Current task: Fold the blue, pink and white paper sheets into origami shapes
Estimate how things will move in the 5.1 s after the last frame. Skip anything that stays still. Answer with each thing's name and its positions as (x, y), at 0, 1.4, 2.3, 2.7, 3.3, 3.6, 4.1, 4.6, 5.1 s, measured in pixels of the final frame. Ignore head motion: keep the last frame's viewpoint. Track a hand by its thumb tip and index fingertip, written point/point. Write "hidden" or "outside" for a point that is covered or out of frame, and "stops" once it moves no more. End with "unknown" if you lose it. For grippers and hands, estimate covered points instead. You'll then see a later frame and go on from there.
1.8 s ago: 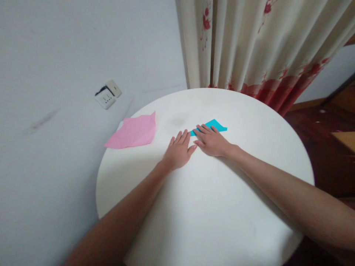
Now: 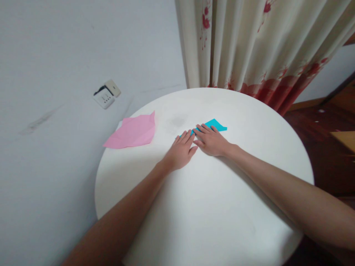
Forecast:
right hand: (195, 141)/(193, 130) (195, 141)/(193, 130) (195, 141)/(193, 130) (195, 141)/(193, 130) (195, 141)/(193, 130) (195, 141)/(193, 130) (195, 142)/(193, 130) (195, 140)/(195, 129) (202, 132)/(211, 122)

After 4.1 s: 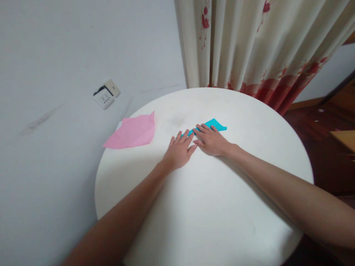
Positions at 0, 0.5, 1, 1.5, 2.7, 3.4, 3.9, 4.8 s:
right hand: (195, 141)/(193, 130) (194, 140)/(195, 129) (202, 132)/(211, 122) (195, 140)/(192, 130) (195, 142)/(192, 130) (196, 141)/(192, 131) (200, 137)/(195, 139) (194, 135)/(188, 137)

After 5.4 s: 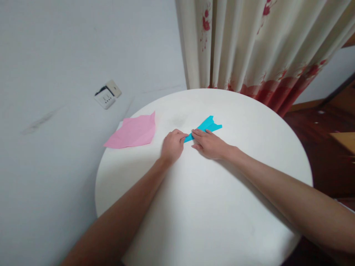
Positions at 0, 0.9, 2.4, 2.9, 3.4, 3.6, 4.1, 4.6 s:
left hand: (183, 138)/(189, 136) (195, 146)/(193, 134) (195, 147)/(190, 135) (193, 150)/(181, 139) (194, 147)/(193, 135) stops
right hand: (194, 145)/(190, 137) (204, 129)/(210, 120) (195, 142)/(192, 131) stops

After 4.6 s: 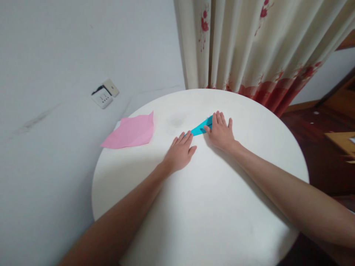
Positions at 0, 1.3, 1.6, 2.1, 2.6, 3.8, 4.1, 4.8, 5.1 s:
blue paper airplane: (204, 126) (206, 125) (206, 125) (204, 126) (207, 130) (198, 117) (201, 115) (203, 120) (198, 120)
left hand: (195, 147)/(193, 136) (194, 147)/(194, 136) (194, 147)/(194, 136) (195, 147)/(194, 136) (192, 144)/(194, 134) (187, 131)/(189, 137) (193, 132)/(194, 138) stops
right hand: (206, 125)/(213, 113) (194, 140)/(192, 130) (194, 139)/(194, 129) (207, 125)/(216, 115) (197, 137)/(193, 134) (203, 117)/(205, 115) (188, 127)/(193, 137) (229, 98)/(218, 110) (192, 123)/(200, 135)

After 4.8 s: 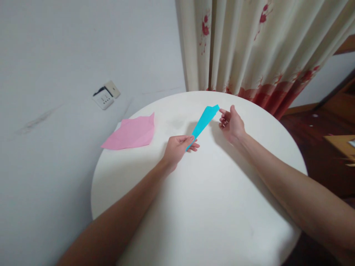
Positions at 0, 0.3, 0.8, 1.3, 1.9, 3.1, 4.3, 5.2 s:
blue paper airplane: (203, 122) (199, 122) (215, 115) (208, 135) (206, 133) (234, 111) (238, 111) (239, 111)
left hand: (197, 136)/(197, 143) (195, 134)/(196, 140) (198, 139)/(197, 147) (193, 136)/(192, 145) (192, 138)/(193, 145) (191, 138)/(193, 145) (191, 138)/(193, 145) (188, 141)/(192, 145)
right hand: (229, 101)/(218, 113) (193, 125)/(200, 137) (211, 115)/(216, 122) (207, 132)/(210, 136) (207, 143)/(209, 143) (241, 117)/(242, 117) (247, 115)/(247, 115) (198, 141)/(196, 142)

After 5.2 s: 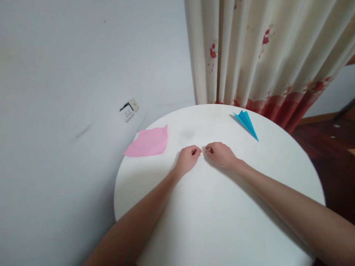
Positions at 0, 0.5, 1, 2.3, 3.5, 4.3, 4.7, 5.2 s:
pink paper sheet: (149, 142) (149, 142) (148, 142) (189, 167) (201, 140) (202, 150) stops
left hand: (198, 151)/(202, 154) (172, 147)/(174, 141) (160, 152)/(164, 148) (209, 167)/(210, 156) (185, 141)/(182, 138) (184, 145)/(184, 141) (184, 145)/(182, 140) (193, 151)/(196, 146)
right hand: (207, 151)/(206, 152) (207, 152)/(205, 153) (207, 152)/(205, 153) (213, 143)/(211, 145) (217, 134)/(217, 135) (216, 138)/(215, 136) (217, 139)/(214, 131) (216, 143)/(212, 135)

